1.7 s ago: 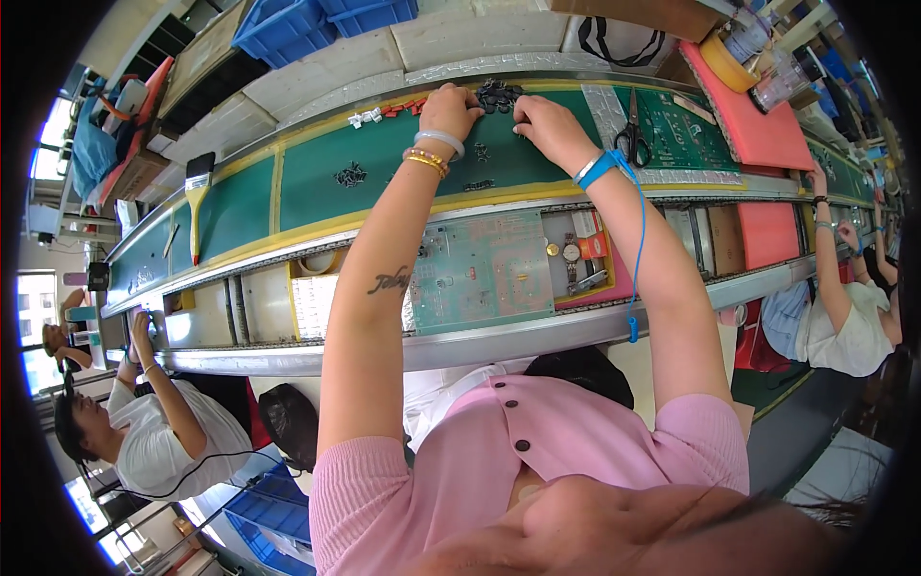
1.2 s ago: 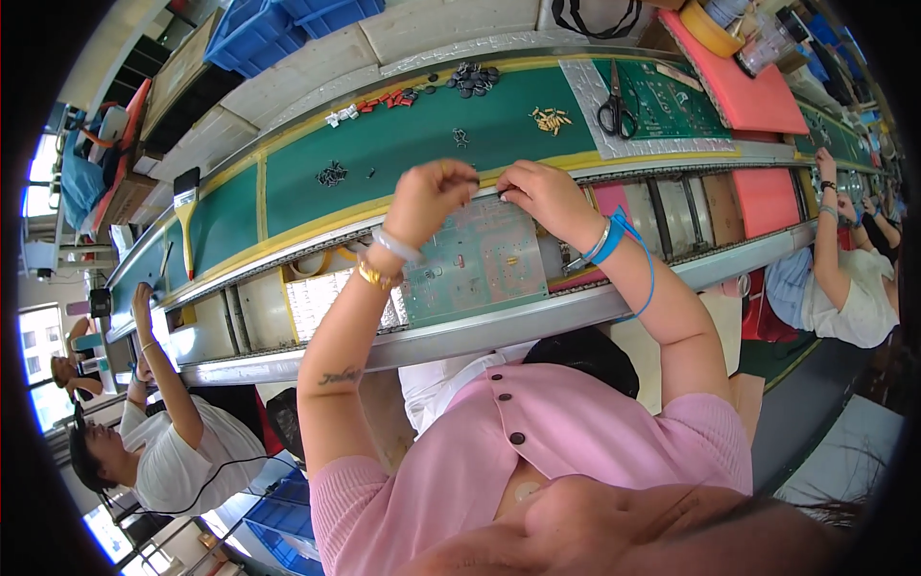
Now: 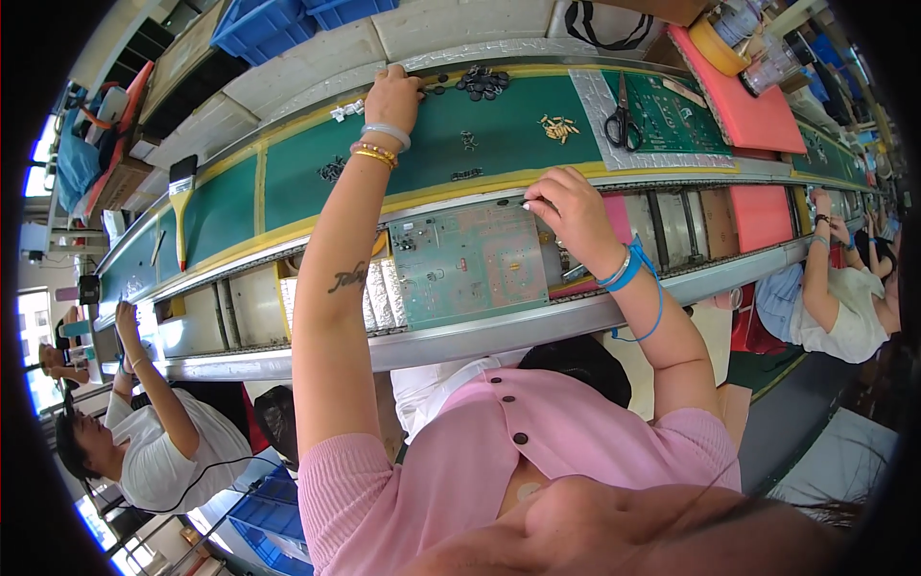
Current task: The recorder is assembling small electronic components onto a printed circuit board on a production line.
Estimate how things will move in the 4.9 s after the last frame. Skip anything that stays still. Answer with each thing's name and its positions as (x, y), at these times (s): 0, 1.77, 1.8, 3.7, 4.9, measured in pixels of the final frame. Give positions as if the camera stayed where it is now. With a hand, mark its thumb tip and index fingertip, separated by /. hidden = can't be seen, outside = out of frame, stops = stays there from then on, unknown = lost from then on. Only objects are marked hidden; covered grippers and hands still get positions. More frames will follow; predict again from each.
small red capacitor: (417, 94) (465, 263) stops
tiny black capacitor: hidden hidden hidden (470, 322) (423, 292)
left hand: (423, 93)/(420, 87) (482, 213)/(480, 205) (482, 214)/(481, 205) (462, 318)/(480, 319) (419, 295)/(416, 287)
right hand: (532, 208)/(536, 199) (521, 266)/(511, 246) (521, 266)/(511, 247) (480, 329)/(482, 315) (497, 322)/(491, 296)

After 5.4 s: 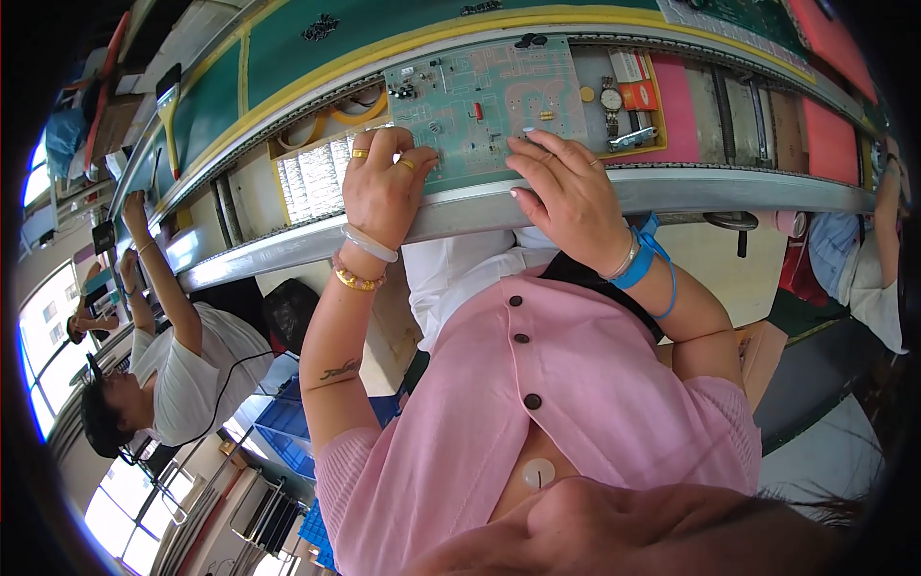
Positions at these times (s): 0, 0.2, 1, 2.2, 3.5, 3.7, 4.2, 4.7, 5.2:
tiny black capacitor: hidden hidden (361, 52) (478, 204) (433, 160) (435, 160) stops
left hand: (431, 164)/(433, 154) (433, 165)/(434, 157) (363, 64)/(356, 57) (475, 204)/(475, 182) (423, 172)/(421, 162) (427, 174)/(426, 163) (430, 174)/(430, 163) (323, 50)/(318, 43) (344, 54)/(340, 49)
right hand: (523, 193)/(515, 161) (523, 194)/(517, 164) (524, 193)/(521, 171) (497, 219)/(492, 198) (521, 194)/(518, 155) (522, 193)/(518, 158) (523, 192)/(519, 164) (528, 188)/(520, 166) (530, 185)/(521, 170)

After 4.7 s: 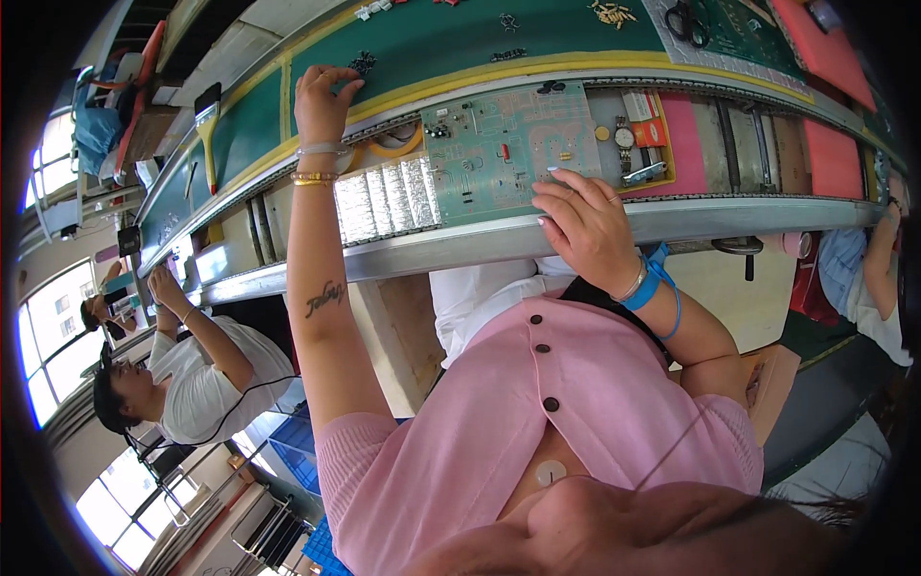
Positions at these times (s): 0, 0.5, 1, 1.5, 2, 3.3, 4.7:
green printed circuit board: (511, 150) (511, 150) (511, 150) (511, 150) (511, 150) (511, 150) (577, 144)
black disc component: (544, 89) (544, 89) (544, 89) (544, 89) (544, 89) (544, 89) (603, 73)
black disc component: (557, 86) (557, 86) (557, 86) (557, 86) (557, 86) (557, 86) (614, 73)
small red capacitor: (505, 151) (505, 151) (505, 151) (505, 151) (505, 151) (505, 151) (563, 124)
tiny black capacitor: hidden (382, 85) (366, 79) (468, 184) (507, 223) (461, 180) hidden
left hand: (362, 83)/(357, 76) (383, 89)/(378, 84) (365, 83)/(361, 75) (464, 175)/(465, 173) (503, 224)/(502, 219) (454, 185)/(454, 177) (379, 198)/(375, 192)
right hand: (551, 221)/(543, 201) (552, 218)/(545, 204) (542, 227)/(536, 219) (535, 217)/(534, 198) (518, 237)/(519, 213) (549, 231)/(546, 198) (485, 234)/(476, 189)

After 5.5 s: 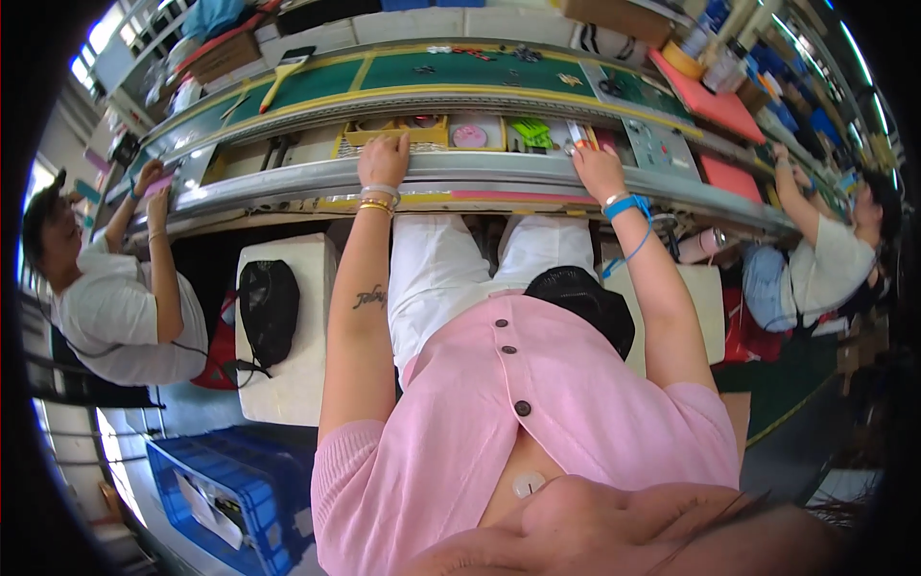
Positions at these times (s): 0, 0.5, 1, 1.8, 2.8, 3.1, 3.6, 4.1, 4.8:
green printed circuit board: (191, 170) (191, 170) (191, 170) (191, 170) (429, 137) (487, 140) stops
small yellow component: hidden hidden hidden hidden (563, 85) (558, 86) (561, 86) (541, 99) (516, 134)
small white connector: hidden hidden hidden hidden hidden hidden (429, 66) (444, 60) (427, 157)
left hand: (406, 135)/(396, 149) (408, 147)/(396, 132) (400, 160)/(397, 144) (383, 172)/(382, 157) (367, 166)/(359, 151) (414, 77)/(411, 76) (429, 72)/(422, 70) (443, 66)/(439, 63) (422, 161)/(427, 153)
right hand: (572, 155)/(579, 159) (578, 155)/(574, 138) (585, 162)/(580, 143) (596, 183)/(593, 180) (564, 97)/(565, 93) (563, 98)/(564, 95) (568, 93)/(564, 87) (548, 101)/(543, 96) (520, 141)/(521, 136)

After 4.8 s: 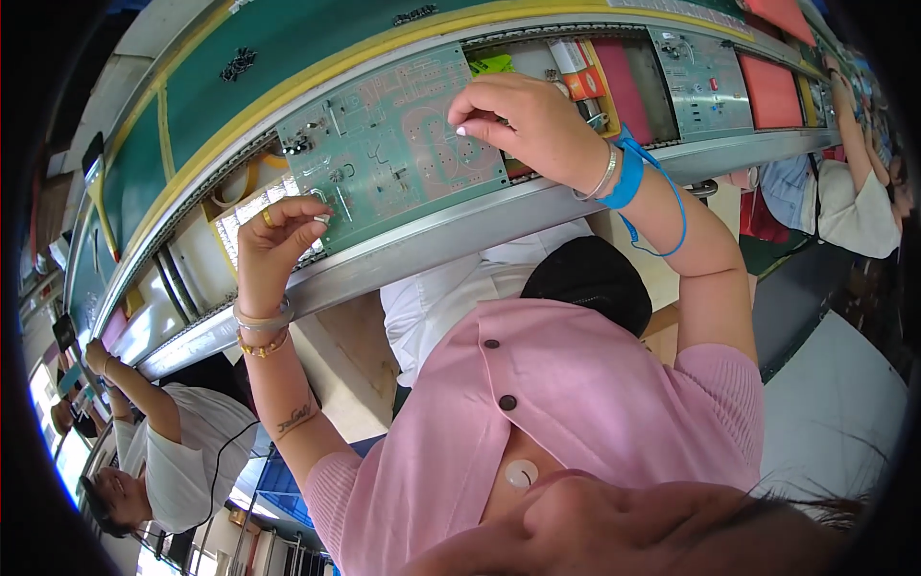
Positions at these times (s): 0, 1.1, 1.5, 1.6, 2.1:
small yellow component: (455, 125) (479, 132) stops
small white connector: (325, 216) (365, 237) (321, 115) stops
left hand: (322, 230)/(322, 210) (359, 245)/(359, 227) (316, 125)/(314, 109) stops
right hand: (466, 129)/(465, 119) outside outside outside outside

